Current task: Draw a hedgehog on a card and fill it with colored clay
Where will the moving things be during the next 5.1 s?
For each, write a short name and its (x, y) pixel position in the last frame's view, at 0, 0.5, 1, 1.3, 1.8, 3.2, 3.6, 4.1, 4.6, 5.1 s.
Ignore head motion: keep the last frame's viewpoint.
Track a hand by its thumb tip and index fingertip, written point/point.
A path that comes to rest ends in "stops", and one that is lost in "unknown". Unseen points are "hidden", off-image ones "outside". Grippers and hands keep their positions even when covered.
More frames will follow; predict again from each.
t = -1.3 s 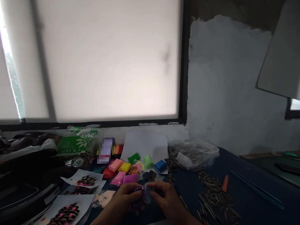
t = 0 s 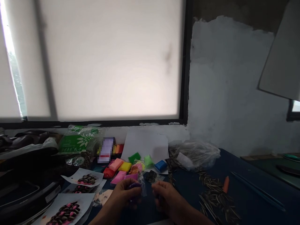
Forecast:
clear packet of purple clay: (137, 189) (140, 189) (142, 194) (139, 191) (141, 199) (132, 191) stops
small lump of purple clay: hidden hidden hidden hidden hidden hidden (153, 208) (152, 211) (147, 217) (148, 220)
right hand: (150, 186)/(156, 190) (153, 193)/(151, 191) (148, 192)/(153, 196) (147, 198)/(151, 200) (148, 190)/(155, 195) (149, 207)/(144, 184) (148, 213)/(146, 186) (150, 215)/(150, 217) (149, 216)/(150, 223) (149, 213)/(152, 224)

